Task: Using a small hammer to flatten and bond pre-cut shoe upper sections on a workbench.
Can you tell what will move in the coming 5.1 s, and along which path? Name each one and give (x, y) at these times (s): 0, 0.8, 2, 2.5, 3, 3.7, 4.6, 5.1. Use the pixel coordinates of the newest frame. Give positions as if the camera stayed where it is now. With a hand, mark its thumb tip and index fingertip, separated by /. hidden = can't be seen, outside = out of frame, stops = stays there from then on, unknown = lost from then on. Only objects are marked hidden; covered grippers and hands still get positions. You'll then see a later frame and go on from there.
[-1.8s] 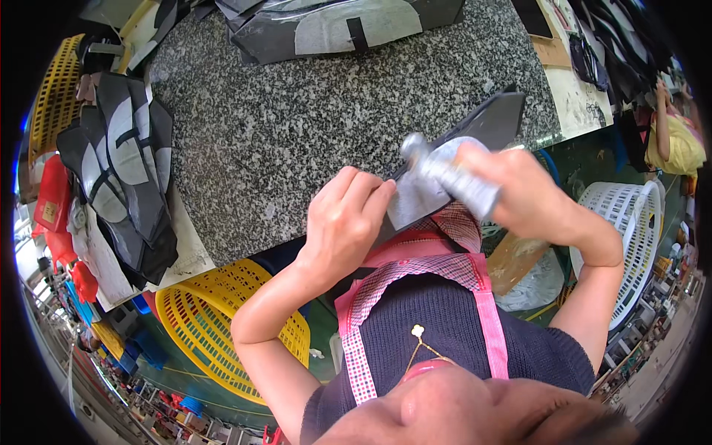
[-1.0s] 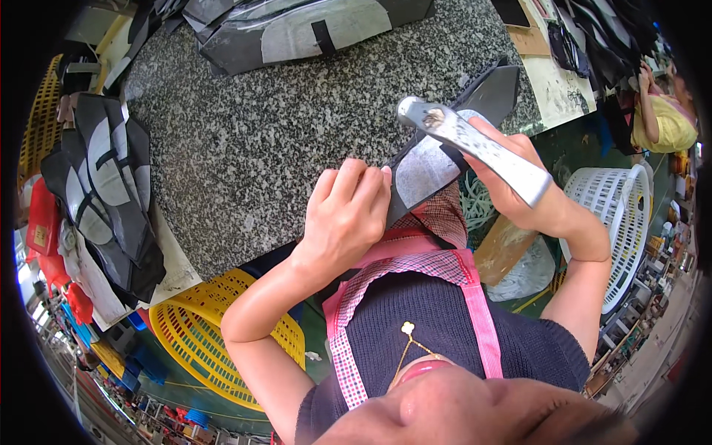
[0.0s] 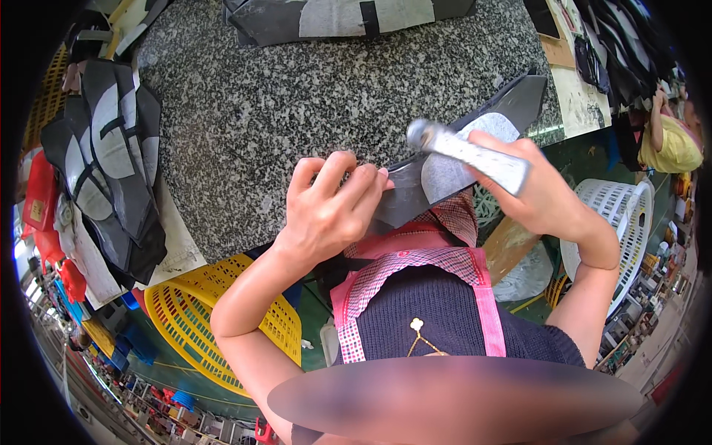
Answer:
small metal hammer with wooden handle: (467, 155) (458, 168) (501, 150) (464, 151) (610, 110) outside (512, 147) (501, 164)
black and grey shoe upper section: (465, 154) (461, 154) (466, 151) (467, 144) (65, 122) (94, 146) stops
black and grey shoe upper section: (366, 14) (366, 14) (366, 14) (366, 14) (366, 14) (344, 6) (379, 189) (375, 202)
left hand: (382, 188)/(384, 173) (377, 192)/(369, 186) (376, 217)/(396, 191) (419, 217)/(411, 182) (107, 205)/(76, 165) (420, 11)/outside (424, 148)/(430, 129) (432, 130)/(431, 121)
right hand: (472, 181)/(464, 165) (463, 188)/(456, 169) (488, 182)/(480, 158) (470, 165)/(450, 149) (632, 104)/(600, 107) outside (516, 164)/(511, 155) (508, 180)/(504, 170)

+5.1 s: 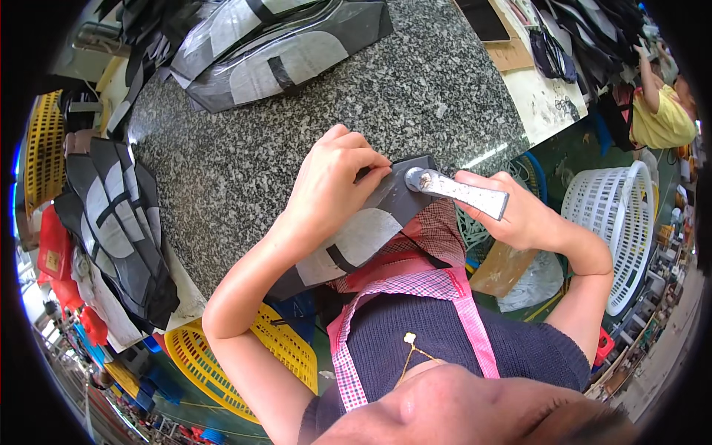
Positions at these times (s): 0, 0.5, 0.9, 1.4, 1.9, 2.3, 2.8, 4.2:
small metal hammer with wooden handle: (454, 190) (465, 152) (461, 166) (432, 173) (446, 189) (431, 194) (447, 157) (458, 157)
black and grey shoe upper section: (343, 247) (339, 249) (351, 254) (355, 252) (361, 251) (360, 255) (387, 216) (389, 218)
left hand: (382, 173)/(381, 165) (370, 197)/(379, 178) (372, 204)/(379, 186) (367, 216)/(372, 197) (365, 225)/(374, 205) (360, 234)/(366, 214) (386, 174)/(389, 160) (364, 221)/(365, 203)
right hand: (462, 206)/(459, 196) (463, 172)/(462, 165) (453, 182)/(452, 171) (438, 190)/(438, 179) (440, 202)/(442, 187) (434, 208)/(441, 193) (451, 169)/(441, 154) (442, 191)/(436, 174)

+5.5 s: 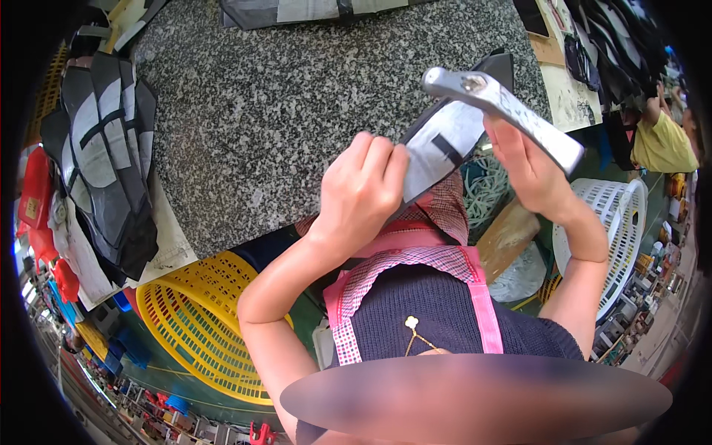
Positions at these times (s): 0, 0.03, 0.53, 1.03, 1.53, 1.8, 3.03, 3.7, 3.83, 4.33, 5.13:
small metal hammer with wooden handle: (501, 108) (500, 118) (450, 170) (454, 159) (430, 196) (445, 186) (422, 187) (568, 55) (551, 35) outside outside
black and grey shoe upper section: (442, 147) (449, 143) (461, 132) (446, 144) (445, 141) (437, 139) (441, 137) (52, 160) (74, 151) (68, 150) (68, 150)
black and grey shoe upper section: (339, 8) (339, 8) (339, 8) (339, 8) (339, 8) (339, 8) (339, 8) (339, 8) (339, 8) outside (350, 216)
left hand: (394, 175)/(394, 160) (401, 169)/(399, 156) (390, 174)/(394, 154) (379, 187)/(381, 169) (357, 198)/(362, 180) (362, 205)/(359, 192) (405, 217)/(405, 190) (92, 207)/(78, 185) (108, 185)/(96, 170) outside (395, 168)/(392, 147)
right hand: (477, 148)/(468, 137) (478, 153)/(471, 141) (467, 173)/(464, 160) (467, 174)/(458, 150) (442, 195)/(447, 182) (440, 200)/(444, 182) (417, 198)/(417, 177) (582, 54)/(549, 65) (556, 25)/(533, 48) outside (517, 7)/(487, 28)

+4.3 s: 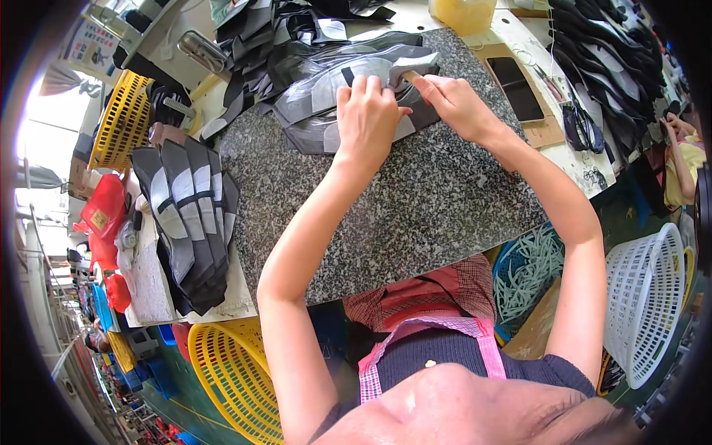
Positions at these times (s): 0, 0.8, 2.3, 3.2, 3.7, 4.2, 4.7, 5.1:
small metal hammer with wooden handle: (414, 73) (478, 107) (501, 228) (473, 247) (466, 273) (492, 207) (502, 213) (493, 232)
black and grey shoe upper section: (362, 126) (374, 296) (397, 287) (399, 293) (403, 294) (426, 258) (429, 261) (429, 267)
left hand: (404, 109)/(388, 104) (408, 262)/(407, 246) (426, 254)/(433, 240) (415, 270)/(422, 258) (408, 278)/(416, 264) (437, 234)/(437, 223) (429, 246)/(439, 227) (417, 261)/(424, 245)
right hand: (418, 79)/(427, 97) (476, 120)/(467, 140) (493, 250)/(480, 227) (473, 259)/(479, 251) (465, 269)/(473, 262) (490, 223)/(489, 217) (491, 235)/(484, 215) (484, 245)/(484, 225)

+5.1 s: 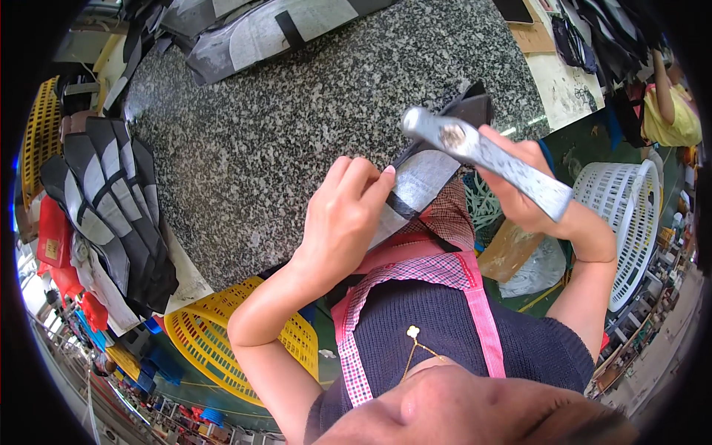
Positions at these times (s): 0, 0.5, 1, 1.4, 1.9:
small metal hammer with wooden handle: (485, 157) (446, 163) (447, 188) (471, 131) (457, 136)
black and grey shoe upper section: (400, 200) (395, 205) (397, 210) (439, 147) (444, 143)
left hand: (383, 195)/(390, 173) (368, 207)/(371, 191) (362, 230)/(366, 207) (400, 166)/(407, 145) (396, 175)/(399, 163)
right hand: (473, 173)/(473, 146) (456, 182)/(451, 169) (435, 211)/(429, 191) (472, 145)/(458, 134) (467, 162)/(458, 146)

